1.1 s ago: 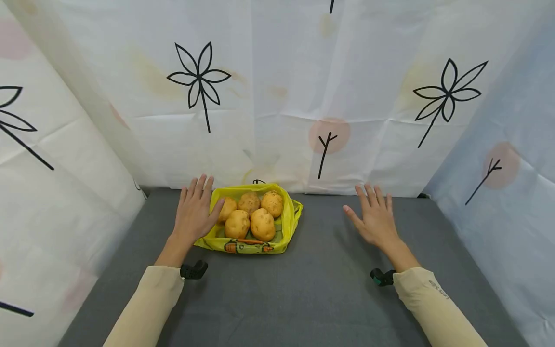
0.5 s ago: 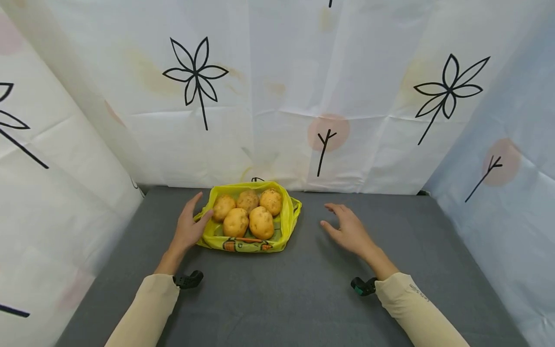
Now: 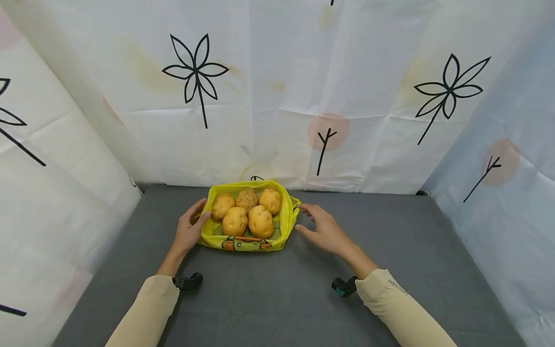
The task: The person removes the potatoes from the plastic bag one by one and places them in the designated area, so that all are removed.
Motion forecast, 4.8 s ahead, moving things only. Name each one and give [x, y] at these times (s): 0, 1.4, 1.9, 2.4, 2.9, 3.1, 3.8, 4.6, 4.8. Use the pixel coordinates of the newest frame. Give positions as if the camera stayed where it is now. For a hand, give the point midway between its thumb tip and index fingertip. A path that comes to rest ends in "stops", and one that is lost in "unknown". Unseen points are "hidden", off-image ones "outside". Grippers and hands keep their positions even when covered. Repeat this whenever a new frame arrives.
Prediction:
yellow potato: [260, 222] [260, 222] [263, 219] [284, 202] [303, 198] [310, 200] [311, 208] stops
right hand: [296, 217] [253, 221] [257, 218] [279, 200] [300, 195] [306, 196] [308, 204] [309, 202] [310, 199]

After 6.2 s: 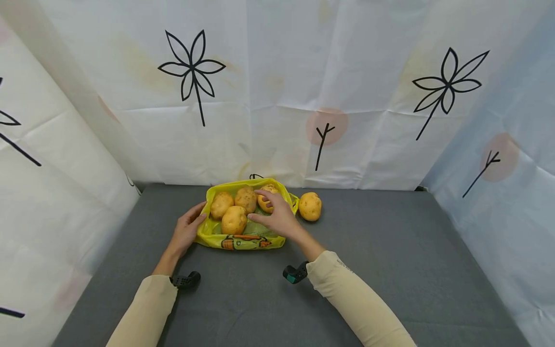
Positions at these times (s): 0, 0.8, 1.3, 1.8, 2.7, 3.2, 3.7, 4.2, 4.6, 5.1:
yellow potato: [234, 221] [234, 221] [234, 221] [235, 217] [264, 203] [284, 199] [308, 196] [331, 194] [337, 201] [335, 206]
right hand: [249, 203] [230, 214] [227, 218] [227, 213] [258, 201] [279, 196] [305, 192] [329, 188] [337, 194] [333, 199]

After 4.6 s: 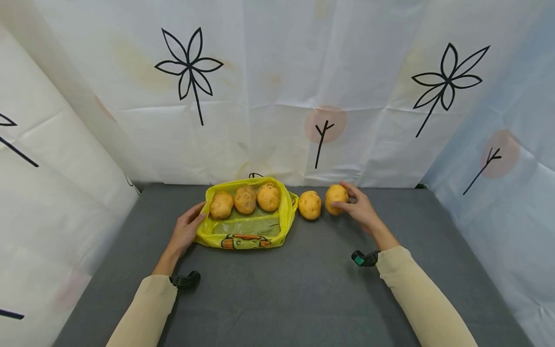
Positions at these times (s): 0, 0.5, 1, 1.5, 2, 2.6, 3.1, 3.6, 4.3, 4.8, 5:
right hand: [336, 192] [332, 198] [330, 198] [330, 197] [332, 193] [323, 184] [304, 182] [285, 184] [266, 190] stops

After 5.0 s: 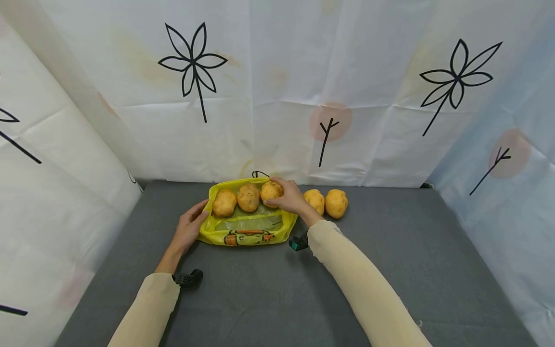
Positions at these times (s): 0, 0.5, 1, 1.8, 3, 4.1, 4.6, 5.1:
yellow potato with dark specks: [271, 194] [270, 194] [271, 195] [274, 191] [310, 184] [355, 186] [366, 198] [363, 205]
right hand: [265, 190] [264, 189] [265, 191] [270, 187] [307, 182] [355, 183] [365, 193] [362, 200]

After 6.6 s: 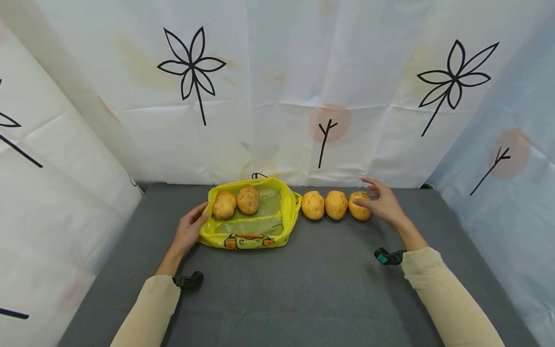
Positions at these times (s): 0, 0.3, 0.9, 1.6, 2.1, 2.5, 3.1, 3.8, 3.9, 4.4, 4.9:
right hand: [357, 189] [343, 187] [315, 189] [282, 191] [265, 192] [256, 194] [247, 196] [245, 197] stops

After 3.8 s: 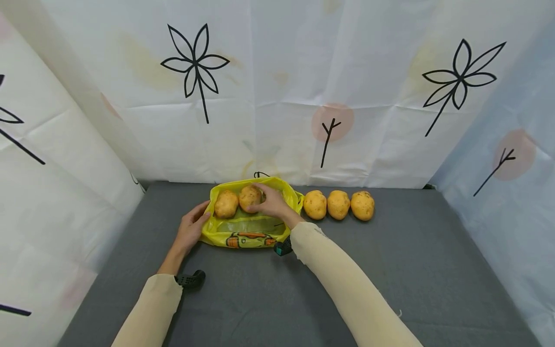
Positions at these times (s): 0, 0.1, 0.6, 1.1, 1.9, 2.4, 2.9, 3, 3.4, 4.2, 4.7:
brownish yellow potato: [251, 200] [251, 199] [250, 199] [250, 199] [257, 194] [264, 192] [272, 191] [276, 190] [285, 190] [317, 186] [340, 187]
right hand: [247, 196] [247, 196] [244, 195] [244, 196] [252, 192] [260, 191] [269, 190] [272, 189] [282, 189] [316, 185] [340, 186]

